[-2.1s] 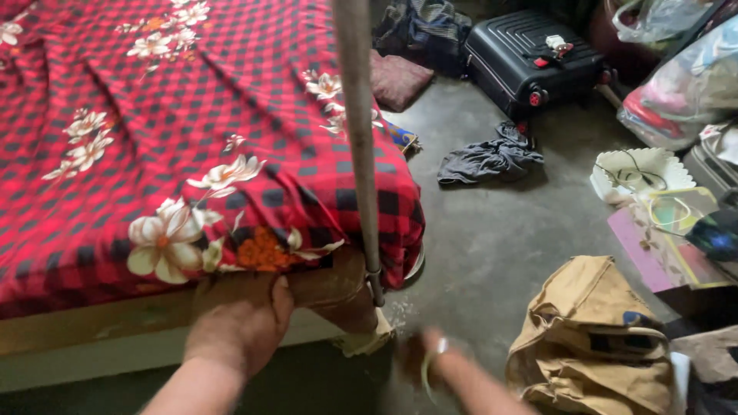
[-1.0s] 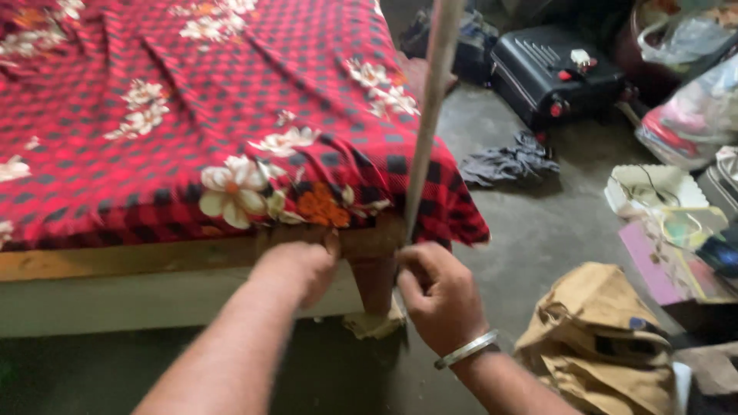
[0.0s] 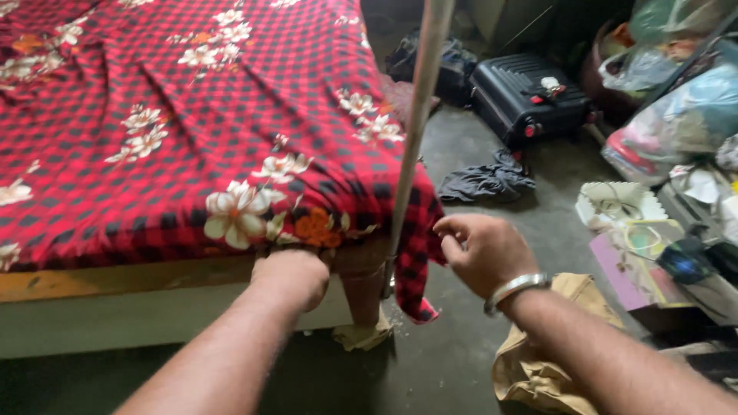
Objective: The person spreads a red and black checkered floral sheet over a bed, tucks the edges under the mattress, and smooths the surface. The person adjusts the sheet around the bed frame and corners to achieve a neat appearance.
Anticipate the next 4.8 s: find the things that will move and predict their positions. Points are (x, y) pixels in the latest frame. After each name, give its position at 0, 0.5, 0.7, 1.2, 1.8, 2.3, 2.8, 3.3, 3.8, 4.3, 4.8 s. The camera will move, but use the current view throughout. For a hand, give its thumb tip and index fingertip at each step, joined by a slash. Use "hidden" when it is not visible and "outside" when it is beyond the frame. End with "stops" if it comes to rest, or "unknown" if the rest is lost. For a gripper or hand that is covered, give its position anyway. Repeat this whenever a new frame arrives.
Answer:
red and black checkered floral bedsheet: (196, 121) (178, 121) (178, 121) (178, 121) (178, 121) (178, 121) (178, 121) (190, 176) (193, 165) (204, 160) (220, 152)
left hand: (306, 291)/(311, 282) (489, 147)/(482, 161) (511, 100)/(502, 117) (453, 8)/(445, 25) outside (293, 5)/(288, 23) (334, 174)/(289, 192) (301, 205)/(280, 221) (313, 208)/(306, 242) (333, 253)/(341, 266) (378, 256)/(383, 265)
right hand: (444, 234)/(437, 228) (554, 106)/(529, 108) (620, 54)/(594, 59) outside outside outside (321, 99)/(299, 98) (332, 161)/(268, 152) (297, 151)/(285, 164) (293, 154)/(268, 155) (309, 180)/(279, 172)

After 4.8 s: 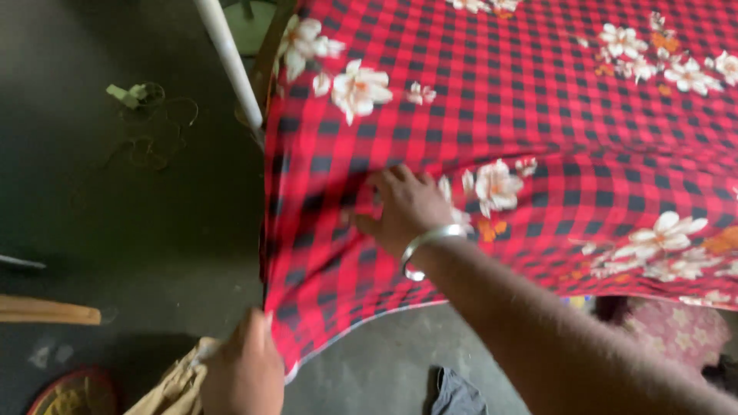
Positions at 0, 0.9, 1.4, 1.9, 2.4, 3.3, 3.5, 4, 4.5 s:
red and black checkered floral bedsheet: (484, 144) (488, 136) (513, 143) (510, 129) (511, 136) (567, 151) (572, 148) (569, 145) (565, 136)
left hand: (266, 316)/(257, 323) (352, 237)/(347, 200) (343, 261)/(363, 204) (500, 223)/(514, 159) (491, 275)/(474, 186) (625, 253)/(624, 166) (623, 252)/(624, 166) (609, 256)/(621, 168) (582, 260)/(605, 176)
right hand: (346, 217)/(370, 181) (517, 259)/(518, 251) (532, 314)/(534, 310) (565, 264)/(586, 215) (636, 216)/(646, 214) (688, 208)/(667, 218) (689, 244)/(672, 255) (709, 183)/outside (705, 209)/(720, 190)

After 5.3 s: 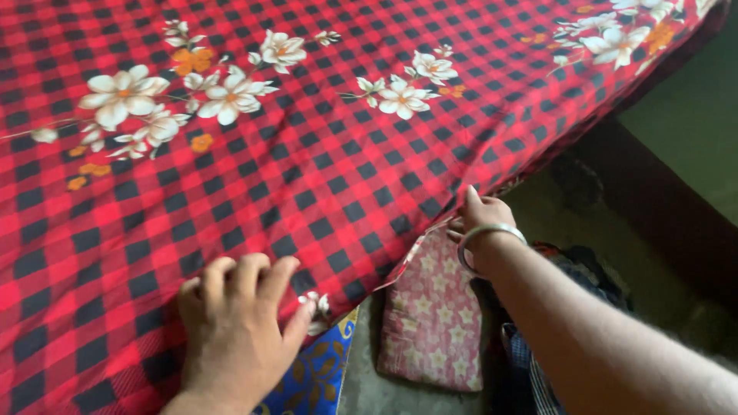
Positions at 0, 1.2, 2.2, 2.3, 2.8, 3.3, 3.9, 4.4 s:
red and black checkered floral bedsheet: (288, 144) (220, 92) (306, 74) (314, 84) (388, 89) (437, 91) (457, 56) (472, 41)
left hand: (308, 306)/(290, 264) (244, 214)/(232, 164) (241, 239)/(240, 178) (241, 232)/(238, 186) (452, 154)/(446, 132) (528, 172)/(504, 136) (541, 120)/(529, 77) (536, 110)/(526, 79)
right hand: (468, 185)/(459, 202) (398, 172)/(431, 151) (429, 102)/(463, 78) (378, 158)/(391, 128) (554, 152)/(578, 170) (564, 128)/(553, 141) (608, 116)/(594, 126) (605, 51)/(601, 60)

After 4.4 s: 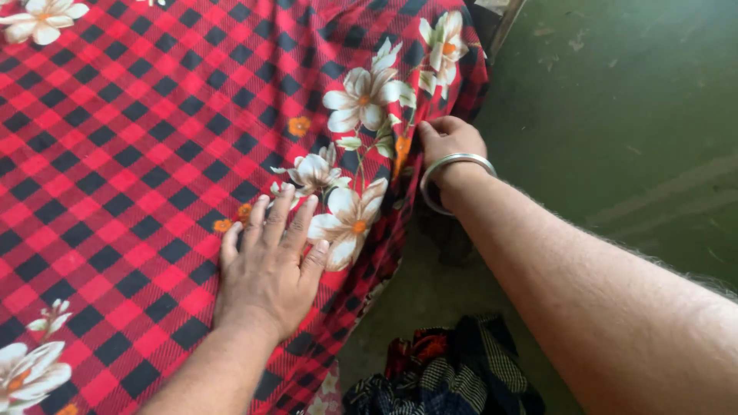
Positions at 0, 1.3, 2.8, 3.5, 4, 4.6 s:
red and black checkered floral bedsheet: (213, 156) (222, 63) (372, 99) (234, 43) (65, 185) (65, 185)
left hand: (323, 245)/(306, 196) (369, 79)/(371, 32) (409, 7)/(395, 6) (404, 76)/outside (135, 146)/(127, 131) outside
right hand: (422, 123)/(427, 129) (458, 48)/(462, 56) (483, 66)/(469, 51) (399, 112)/(398, 114) (230, 128)/(219, 98) outside

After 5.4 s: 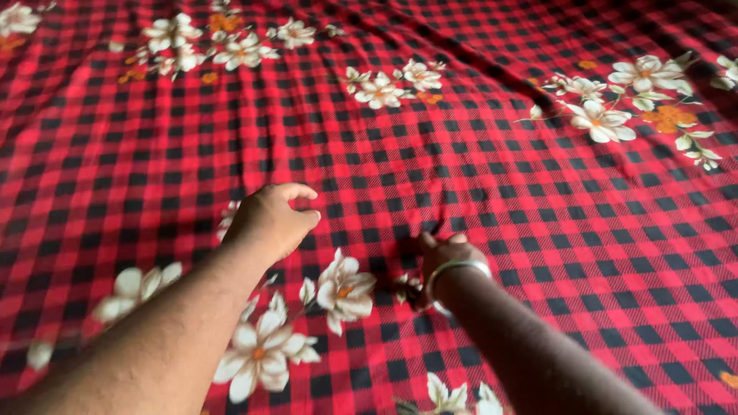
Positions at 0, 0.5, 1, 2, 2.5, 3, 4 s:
red and black checkered floral bedsheet: (369, 184) (369, 184) (369, 184) (436, 69) (459, 62) (411, 55) outside
left hand: (317, 219)/(311, 198) (368, 189)/(352, 136) (393, 200)/(389, 140) (411, 174)/(388, 142) (406, 168)/(391, 131) (362, 100)/(359, 82) (318, 61)/(328, 26)
right hand: (416, 318)/(424, 232) (421, 350)/(419, 284) (423, 302)/(427, 264) (467, 163)/(453, 131) (452, 144)/(444, 124) (420, 147)/(455, 107) (423, 102)/(463, 70)

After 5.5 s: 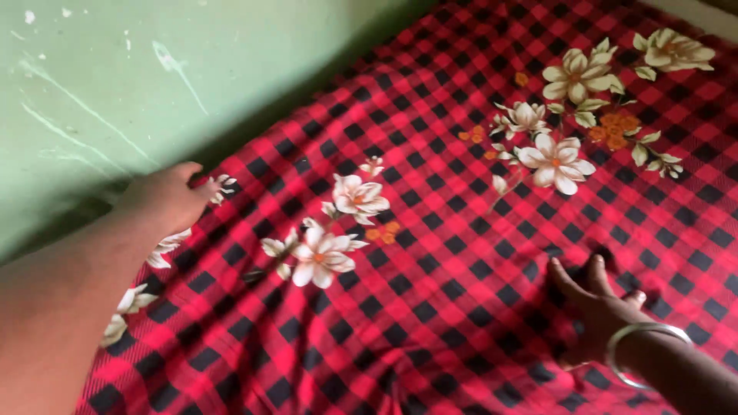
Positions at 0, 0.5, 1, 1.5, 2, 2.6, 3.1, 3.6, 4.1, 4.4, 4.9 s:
red and black checkered floral bedsheet: (438, 242) (405, 229) (395, 195) (270, 266) (172, 368) outside outside outside outside outside outside
left hand: (220, 187)/(197, 169) (179, 204)/(171, 179) (180, 268)/(162, 234) (137, 264)/(125, 225) outside outside outside outside outside outside outside
right hand: (561, 367)/(550, 263) (588, 349)/(575, 256) (380, 252)/(351, 188) (301, 266)/(282, 214) (329, 240)/(337, 229) (11, 381)/(33, 357) outside outside outside outside outside

